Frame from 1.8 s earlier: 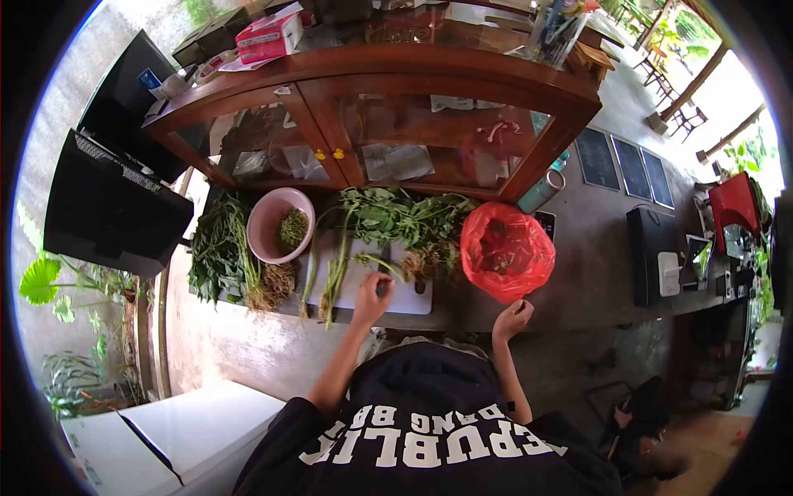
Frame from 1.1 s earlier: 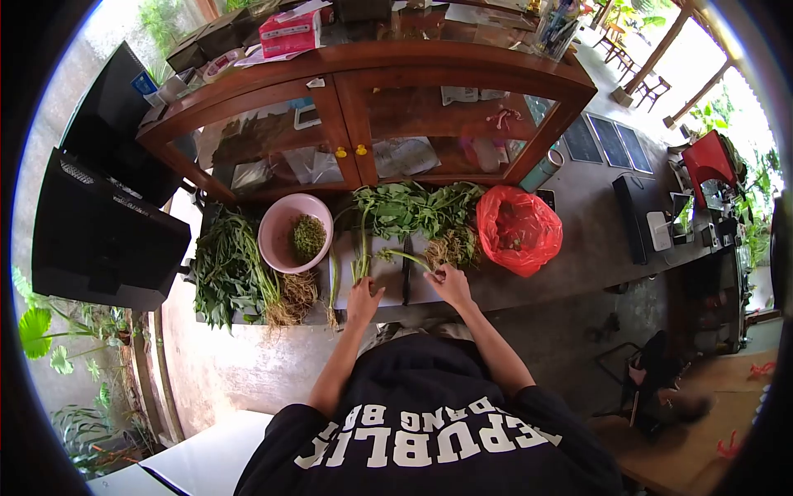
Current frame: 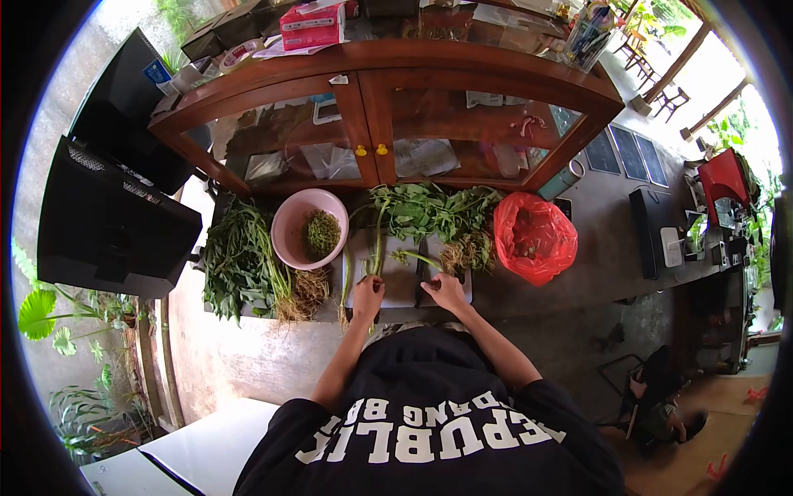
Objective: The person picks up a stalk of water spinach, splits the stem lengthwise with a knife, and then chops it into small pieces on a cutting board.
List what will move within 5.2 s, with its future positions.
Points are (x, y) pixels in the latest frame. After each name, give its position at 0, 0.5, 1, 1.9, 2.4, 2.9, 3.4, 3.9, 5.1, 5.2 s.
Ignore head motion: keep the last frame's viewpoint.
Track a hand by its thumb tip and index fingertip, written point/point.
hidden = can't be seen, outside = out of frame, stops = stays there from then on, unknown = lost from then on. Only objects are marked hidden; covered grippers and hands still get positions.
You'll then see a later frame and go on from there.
green water spinach stalk: (423, 258) (423, 258) (424, 259) (430, 261) (431, 257) (421, 251) (408, 267) (391, 270) (388, 249) (389, 246)
black kitchen knife: (420, 270) (420, 270) (420, 270) (420, 270) (420, 270) (420, 270) (420, 270) (426, 267) (444, 249) (439, 238)
left hand: (381, 282)/(380, 279) (382, 283)/(380, 280) (386, 278)/(382, 276) (423, 259)/(424, 252) (424, 255)/(427, 250) (421, 249)/(423, 248) (405, 250)/(407, 253) (382, 259)/(382, 261) (375, 245)/(383, 246) (378, 241)/(386, 241)
right hand: (422, 281)/(434, 281) (423, 282)/(434, 280) (439, 272)/(447, 271) (444, 259)/(444, 261) (446, 250)/(448, 250) (464, 244)/(463, 244) (429, 262)/(436, 258) (422, 278)/(431, 276) (460, 259)/(463, 267) (459, 251)/(464, 256)

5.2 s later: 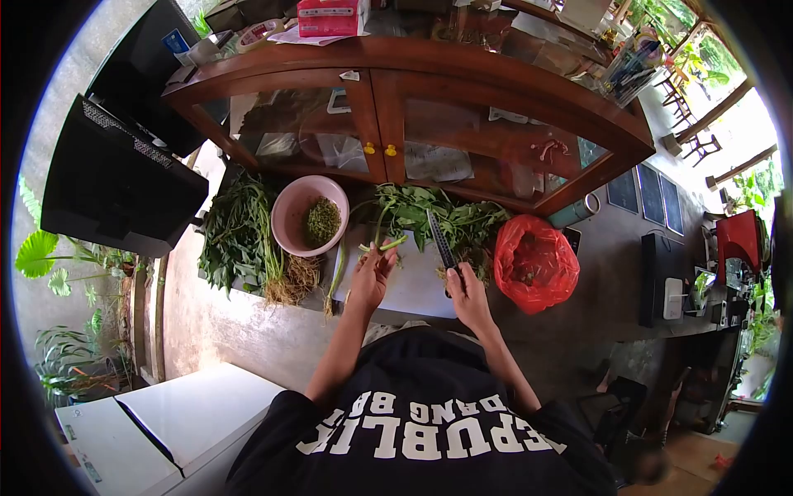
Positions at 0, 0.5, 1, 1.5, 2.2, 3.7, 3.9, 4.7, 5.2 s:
green water spinach stalk: (385, 247) (385, 241) (387, 243) (389, 246) (390, 254) (406, 252) (411, 252) (419, 242) (422, 243)
left hand: (372, 244)/(380, 244) (372, 238)/(378, 235) (383, 238)/(381, 235) (400, 244)/(384, 236) (403, 246)/(404, 239) (422, 244)/(422, 239) (425, 244)/(423, 239) (418, 238)/(425, 235) (420, 240)/(426, 236)

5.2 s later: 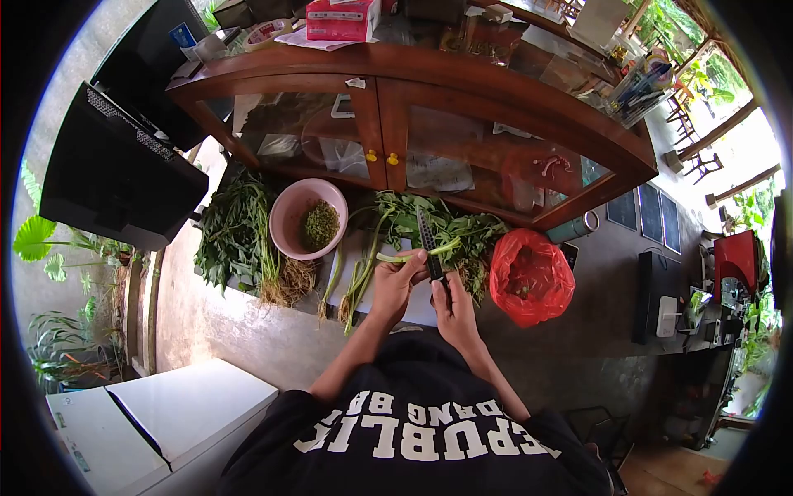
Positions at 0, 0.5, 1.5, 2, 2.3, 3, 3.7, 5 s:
green water spinach stalk: (419, 255) (425, 254) (439, 254) (445, 256) (447, 257) (448, 259) (436, 244) (399, 249)
black kitchen knife: (430, 249) (435, 250) (438, 249) (435, 250) (434, 251) (432, 251) (416, 267) (444, 264)
left hand: (418, 252)/(423, 248) (411, 254)/(421, 255) (417, 254)/(425, 255) (425, 257)/(431, 256) (426, 258)/(431, 257) (426, 257)/(431, 258) (417, 249)/(423, 252) (388, 257)/(391, 259)

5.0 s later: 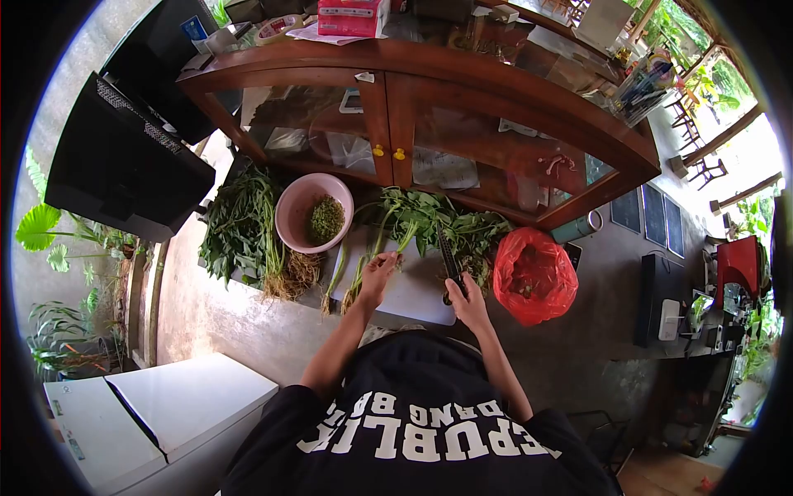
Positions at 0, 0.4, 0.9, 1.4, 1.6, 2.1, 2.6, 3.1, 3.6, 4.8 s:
green water spinach stalk: (404, 244) (404, 242) (409, 248) (410, 267) (409, 273) (398, 274) (385, 269) stops
black kitchen knife: (449, 259) (447, 257) (443, 253) (442, 227) (438, 231) (422, 243) (416, 274) (414, 287) stops
left hand: (393, 252)/(395, 254) (393, 254)/(394, 256) (396, 256)/(398, 259) (391, 277)/(394, 279) (399, 279)/(399, 274) (399, 275)/(402, 265) (392, 265)/(391, 263) (384, 263)/(383, 262) (383, 272)/(380, 269) (387, 271)/(386, 263)
right hand: (448, 278)/(452, 284) (444, 275)/(451, 282) (438, 273)/(445, 273) (425, 249)/(436, 248) (419, 256)/(433, 254) (410, 262)/(424, 266) (421, 286)/(430, 286) stops

